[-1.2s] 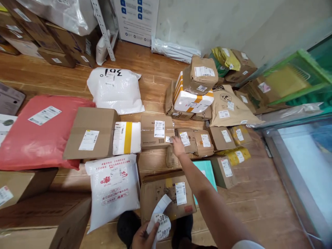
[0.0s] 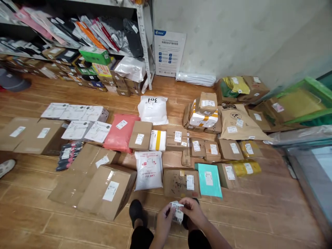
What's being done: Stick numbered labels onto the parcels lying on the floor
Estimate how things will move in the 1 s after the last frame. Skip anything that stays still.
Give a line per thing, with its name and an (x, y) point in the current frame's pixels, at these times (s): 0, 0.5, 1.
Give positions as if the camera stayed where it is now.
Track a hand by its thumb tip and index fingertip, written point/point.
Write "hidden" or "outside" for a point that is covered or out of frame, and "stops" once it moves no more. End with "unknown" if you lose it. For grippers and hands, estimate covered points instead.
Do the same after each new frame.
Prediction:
strip of numbered labels: (177, 215) (145, 192) (152, 182)
small white numbered label: (177, 206) (155, 161) (158, 155)
left hand: (175, 206)/(178, 209) (147, 185)/(147, 188) (151, 181)/(151, 183)
right hand: (180, 207)/(180, 205) (154, 161)/(153, 161) (157, 153)/(159, 153)

